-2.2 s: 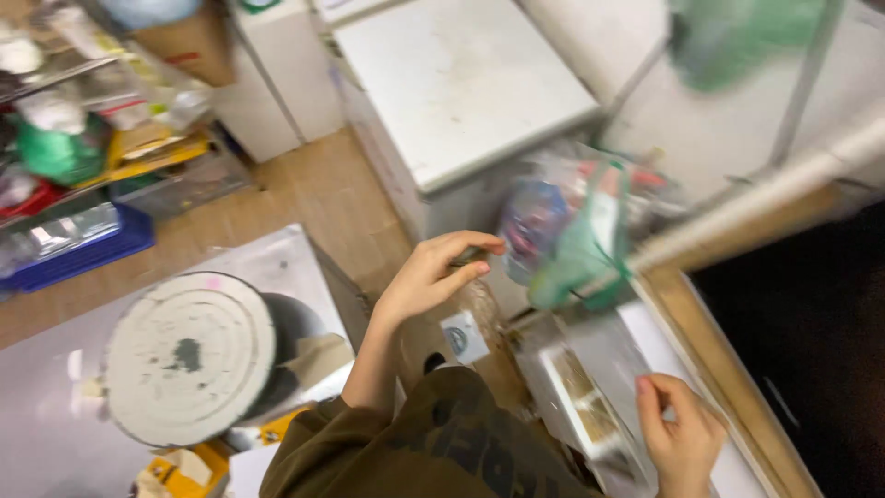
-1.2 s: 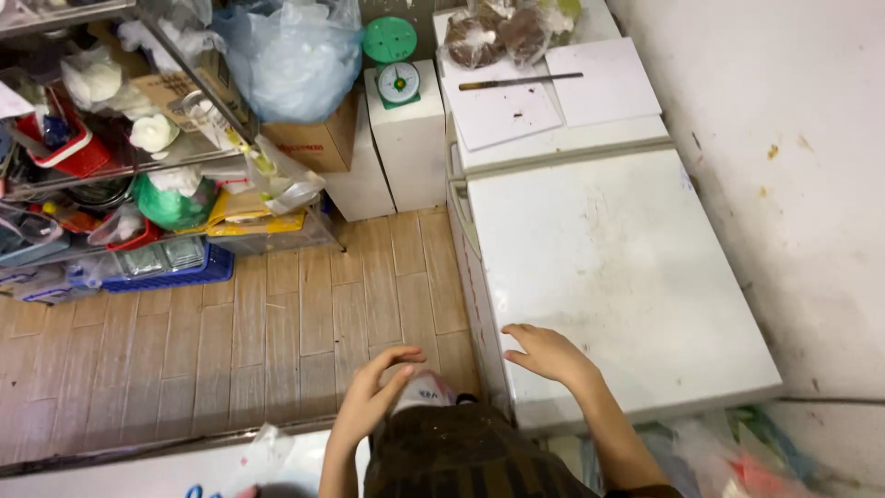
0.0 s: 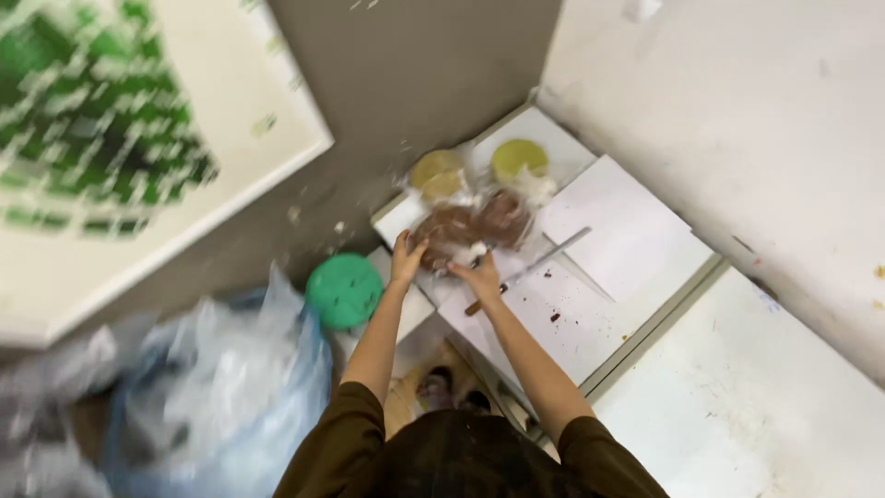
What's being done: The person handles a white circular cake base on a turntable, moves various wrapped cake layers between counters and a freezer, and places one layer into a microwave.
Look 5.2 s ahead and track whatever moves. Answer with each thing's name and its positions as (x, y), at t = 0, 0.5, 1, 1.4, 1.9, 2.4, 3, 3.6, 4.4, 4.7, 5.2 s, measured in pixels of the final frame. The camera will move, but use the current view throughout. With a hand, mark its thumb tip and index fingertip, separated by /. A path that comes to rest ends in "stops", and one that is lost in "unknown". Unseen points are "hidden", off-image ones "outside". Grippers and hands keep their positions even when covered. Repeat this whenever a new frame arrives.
large brown cake in plastic bag: (447, 237) (474, 283) (760, 302) (751, 284) stops
small dark cake in plastic bag: (503, 219) (503, 219) (512, 213) (521, 240) (831, 347) stops
tan cake in plastic bag: (438, 176) (438, 176) (438, 176) (438, 176) (438, 176) (438, 176) (445, 171) (587, 332) outside stops
left hand: (428, 230)/(410, 219) (449, 264)/(452, 260) (538, 220)/(522, 199) (507, 224)/(504, 230) (706, 354)/(713, 323) (539, 286)/(538, 271) (446, 173)/(417, 168) (554, 329)/(559, 297) (600, 352)/(601, 337) (510, 202)/(500, 182) (516, 131)/(515, 147)
right hand: (450, 265)/(476, 241) (511, 299)/(508, 292) (784, 324)/(824, 338) (703, 374)/(727, 362) (879, 381)/(872, 362) outside/(878, 358) (755, 462)/(767, 457) (603, 350)/(599, 343) outside (777, 408)/(817, 418) (559, 230)/(550, 227)

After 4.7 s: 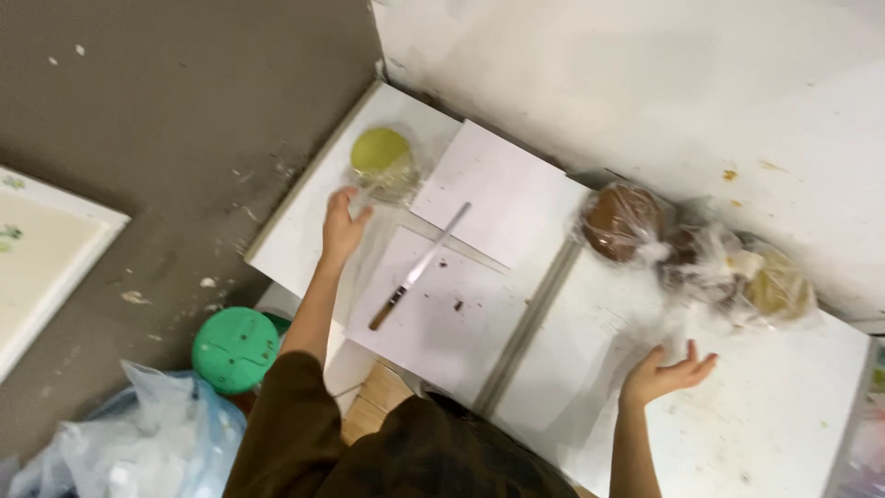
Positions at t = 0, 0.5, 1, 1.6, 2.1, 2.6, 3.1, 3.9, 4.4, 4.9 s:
green cake on plastic wrap: (382, 155) (385, 160) (380, 205) (622, 354) (744, 412) (782, 430) (837, 328) stops
long knife with wooden handle: (420, 266) (420, 266) (420, 266) (420, 266) (420, 266) (420, 266) (420, 266) (422, 269) (387, 296) (290, 306)
white square board with crumbs: (431, 307) (431, 307) (431, 307) (431, 307) (431, 307) (431, 307) (431, 307) (431, 307) (418, 298) (328, 312)
clean white square board: (488, 192) (488, 192) (488, 192) (488, 192) (488, 192) (488, 192) (488, 192) (488, 192) (501, 207) (481, 260)
left hand: (373, 212)/(358, 192) (364, 127)/(374, 141) (358, 194)/(356, 182) (621, 322)/(618, 296) (695, 367)/(722, 371) (780, 373)/(772, 374) (628, 357)/(618, 344) (402, 310)/(391, 296) (393, 332)/(351, 314) (291, 343)/(275, 327)
right hand: (664, 342)/(697, 341) (431, 227)/(426, 223) (420, 213)/(420, 216) (662, 369)/(641, 347) outside (852, 477)/(837, 440) outside (574, 359)/(581, 342) (503, 275)/(514, 256) (478, 350)/(496, 330)

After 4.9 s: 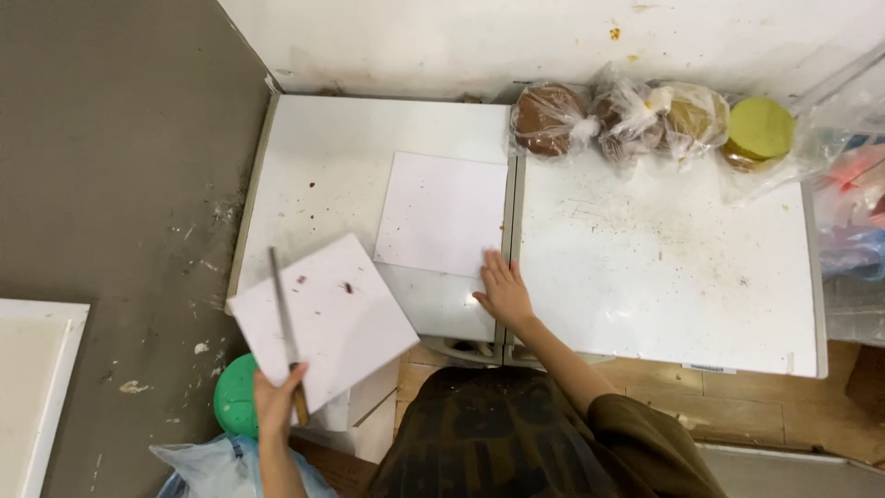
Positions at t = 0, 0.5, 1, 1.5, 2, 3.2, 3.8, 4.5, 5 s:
long knife with wooden handle: (288, 335) (307, 330) (292, 320) (369, 246) (490, 246) (593, 238) (590, 234) (574, 229) (656, 246)
white square board with crumbs: (325, 321) (346, 319) (331, 301) (413, 247) (529, 272) (637, 254) (633, 254) (614, 248) (629, 250)
clean white square board: (442, 214) (444, 222) (442, 253) (475, 274) (643, 292) (758, 265) (754, 265) (741, 261) (758, 262)
left hand: (305, 366)/(284, 361) (318, 360)/(301, 354) (310, 352)/(297, 340) (378, 279)/(365, 262) (488, 290)/(476, 268) (592, 282)/(574, 255) (605, 298)/(569, 263) (573, 277)/(562, 258) (651, 303)/(649, 288)
right hand: (477, 291)/(484, 266) (485, 270)/(461, 250) (500, 313)/(495, 297) (504, 291)/(508, 280) (695, 323)/(716, 314) (817, 300)/(844, 287) (804, 298)/(843, 283) (786, 299)/(823, 283) (747, 324)/(754, 296)

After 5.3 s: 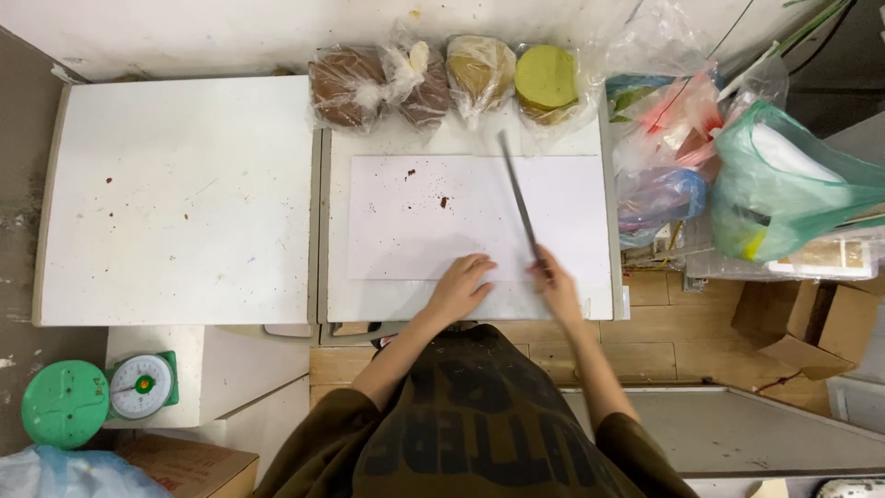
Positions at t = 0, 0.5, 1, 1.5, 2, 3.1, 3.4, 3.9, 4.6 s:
left hand: (493, 285)/(496, 262) (473, 285)/(480, 246) (475, 285)/(483, 247) (502, 428)/(519, 407) outside outside outside outside outside
right hand: (533, 271)/(538, 244) (561, 248)/(558, 231) (550, 260)/(553, 239) (512, 452)/(548, 437) outside outside outside outside outside

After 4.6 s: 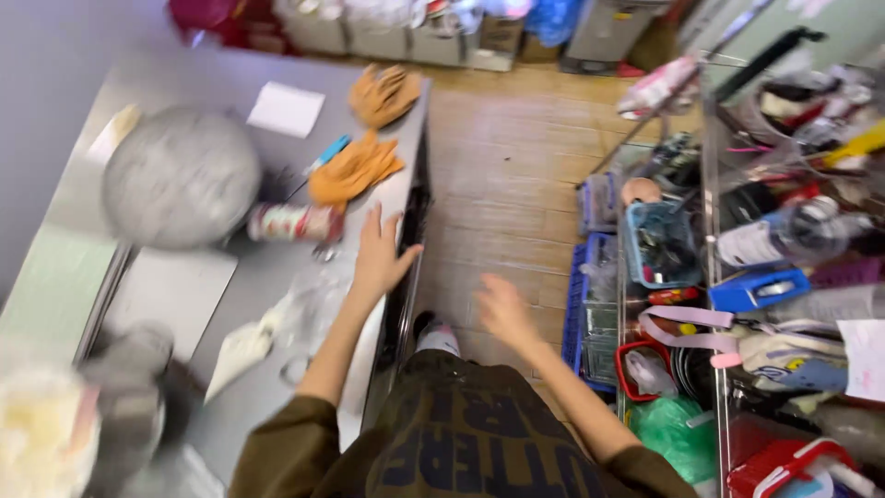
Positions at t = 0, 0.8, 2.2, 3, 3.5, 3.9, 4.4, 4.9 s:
clear plastic scraper sheet: hidden hidden (311, 449) (311, 449) (313, 447) (314, 446) (311, 465) (350, 495)
large light orange cloth: (383, 94) (403, 78) (478, 392) outside outside outside outside (338, 491)
small brownish orange cloth: hidden hidden hidden outside (323, 314) (331, 314) stops
left hand: (416, 248)/(393, 212) (410, 98)/(404, 64) (438, 421)/(432, 431) outside outside outside outside outside
right hand: (483, 316)/(475, 298) (520, 224)/(523, 212) (531, 394)/(489, 362) outside (322, 363)/(320, 334) (365, 483)/(317, 482) (325, 492)/(316, 495) outside/(347, 491)

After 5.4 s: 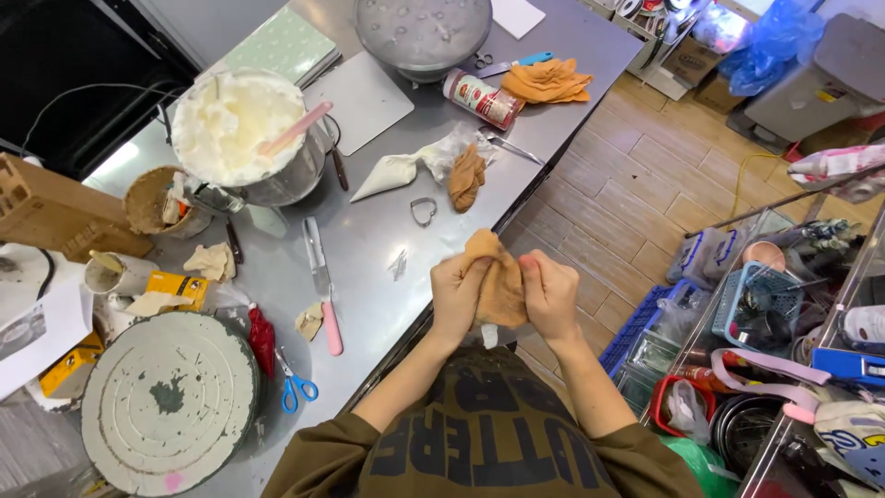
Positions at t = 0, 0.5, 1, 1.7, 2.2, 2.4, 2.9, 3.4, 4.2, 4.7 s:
clear plastic scraper sheet: (491, 329) hidden hidden (613, 288) (704, 289) (707, 261) (679, 241) (734, 213) (428, 236) (379, 288)
large light orange cloth: (494, 281) (439, 301) (396, 308) (562, 329) (639, 252) (660, 233) (609, 273) (615, 231) (437, 339) (315, 355)
left hand: (485, 255)/(487, 262) (433, 288)/(442, 307) (368, 292)/(382, 275) (572, 326)/(562, 327) (637, 239)/(644, 239) (644, 261)/(660, 235) (630, 229)/(636, 234) (615, 233)/(613, 207) (440, 360)/(425, 317) (283, 410)/(287, 339)
right hand: (522, 256)/(522, 270) (456, 241)/(460, 261) (409, 252)/(422, 271) (680, 239)/(651, 260) (755, 265)/(726, 279) (731, 257)/(715, 246) (702, 249)/(694, 262) (830, 201)/(791, 218) (467, 192)/(468, 204) (356, 321)/(346, 321)

